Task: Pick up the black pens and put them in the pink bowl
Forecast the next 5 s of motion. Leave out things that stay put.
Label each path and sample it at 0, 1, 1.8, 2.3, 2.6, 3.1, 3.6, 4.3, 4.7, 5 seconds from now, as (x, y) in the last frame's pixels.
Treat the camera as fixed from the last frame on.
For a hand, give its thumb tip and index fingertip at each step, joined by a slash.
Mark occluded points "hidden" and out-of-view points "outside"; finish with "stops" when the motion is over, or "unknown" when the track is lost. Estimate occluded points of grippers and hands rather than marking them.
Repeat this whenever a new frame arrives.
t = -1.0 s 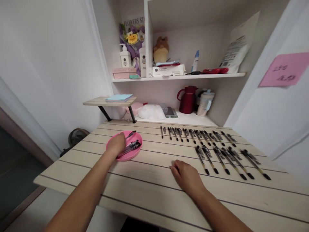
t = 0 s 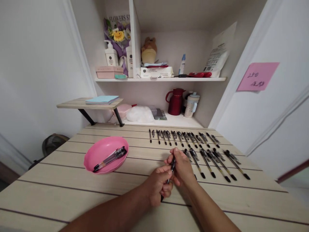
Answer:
clear and black pen cap: (174, 162) (187, 142) (178, 154) stops
left hand: (175, 172)/(175, 172) (170, 170)/(173, 167) (171, 170)/(174, 168) (170, 166)/(172, 171) (170, 165)/(171, 170) (170, 166)/(172, 170) (171, 166)/(172, 170) stops
right hand: (175, 147)/(172, 152) (186, 143)/(187, 141) (180, 150)/(180, 153) unknown

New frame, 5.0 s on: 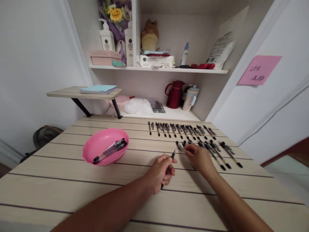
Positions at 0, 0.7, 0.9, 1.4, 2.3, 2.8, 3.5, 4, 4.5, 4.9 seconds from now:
black gel pen: (168, 169) (169, 169) (168, 169) (167, 168) (180, 153) (180, 151) (180, 151) (181, 151) (180, 151) (182, 155)
left hand: (173, 159)/(174, 162) (174, 160)/(175, 163) (174, 160)/(176, 163) (169, 155)/(171, 157) (165, 152)/(169, 152) (166, 153)/(170, 153) (166, 153)/(170, 154) (167, 153)/(170, 154) (167, 153)/(170, 154) (166, 151)/(168, 151)
right hand: (186, 150)/(184, 152) (185, 153)/(185, 155) (184, 152)/(184, 154) (181, 158)/(182, 165) (185, 160)/(186, 163) (185, 159)/(186, 161) (185, 160)/(186, 162) (186, 160)/(187, 162) (185, 159)/(187, 162) (173, 165)/(175, 169)

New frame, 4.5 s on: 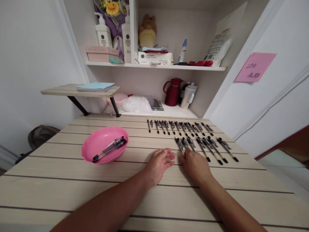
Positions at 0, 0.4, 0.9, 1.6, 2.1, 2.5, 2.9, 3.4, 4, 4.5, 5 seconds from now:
black gel pen: hidden hidden hidden hidden (110, 143) (117, 127) (160, 167) stops
clear and black pen cap: hidden hidden hidden hidden hidden (120, 121) (166, 153) (168, 146) (190, 135) (172, 139) (171, 141)
right hand: (184, 155)/(186, 158) (172, 161)/(174, 166) (165, 163)/(167, 168) (165, 162)/(168, 167) (165, 162)/(167, 168) (163, 158)/(166, 167) (165, 140)/(161, 145) (168, 143)/(162, 152) (190, 129)/(187, 132) (172, 142)/(174, 142) (178, 137)/(180, 141)

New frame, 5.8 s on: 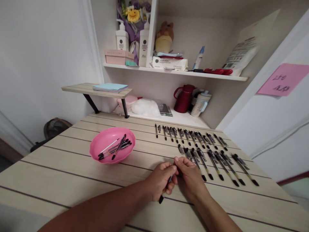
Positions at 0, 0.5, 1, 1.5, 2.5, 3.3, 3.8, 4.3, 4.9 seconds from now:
black gel pen: (168, 184) (168, 183) (168, 182) (168, 183) (169, 181) (168, 181) (168, 181) (167, 169) (181, 154)
left hand: (177, 166)/(177, 172) (176, 165)/(177, 172) (176, 166)/(176, 172) (177, 166)/(177, 172) (176, 169)/(177, 173) (176, 170)/(177, 174) (176, 170)/(177, 174) (165, 153)/(168, 157) (167, 155)/(170, 156)
right hand: (176, 159)/(177, 167) (178, 159)/(174, 164) (179, 158)/(175, 164) (178, 160)/(176, 167) (190, 156)/(188, 154) (187, 157)/(187, 159) (187, 157)/(188, 160) (167, 179)/(172, 187) (185, 163)/(183, 165)

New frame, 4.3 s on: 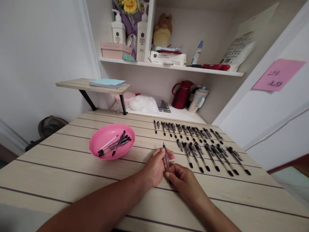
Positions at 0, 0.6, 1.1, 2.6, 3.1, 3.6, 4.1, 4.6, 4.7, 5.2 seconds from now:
black gel pen: (167, 163) (179, 149) (179, 149) (180, 153) stops
black gel pen: hidden hidden hidden hidden (114, 134) (117, 125) (171, 162) (171, 166) (171, 166) (172, 158)
clear and black pen cap: hidden hidden hidden hidden hidden (121, 123) (178, 149) (178, 151) (179, 152) (183, 150)
left hand: (164, 148)/(167, 152) (166, 149)/(170, 150) (168, 151)/(170, 152) (119, 140)/(119, 141) (115, 137)/(112, 139) (113, 129)/(114, 128) (178, 154)/(175, 159) (179, 158)/(175, 162) stops
right hand: (167, 172)/(172, 180) (183, 157)/(182, 159) (183, 157)/(181, 159) (161, 164)/(160, 167) (161, 165)/(160, 167) (162, 165)/(161, 169) (180, 136)/(170, 140) (176, 140)/(173, 148) (177, 139)/(173, 148) (172, 142)/(171, 149)

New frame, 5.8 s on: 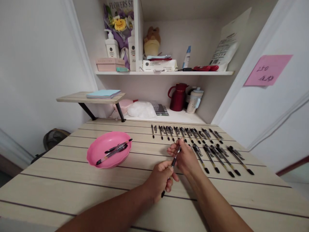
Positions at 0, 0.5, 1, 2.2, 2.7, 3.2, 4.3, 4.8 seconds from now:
clear and black pen cap: (179, 151) (181, 139) (171, 145) (172, 149) stops
left hand: (175, 167)/(177, 165) (171, 164)/(173, 163) (170, 164)/(171, 163) (170, 164)/(172, 163) (170, 164)/(172, 163) (171, 163)/(172, 163) (173, 165)/(175, 171) (173, 165)/(175, 171)
right hand: (181, 138)/(178, 144) (178, 141)/(179, 140) (173, 149)/(173, 148) (180, 162)/(184, 167) (181, 163)/(186, 168) (183, 164)/(186, 168) (174, 155)/(171, 159) (174, 154)/(171, 159)

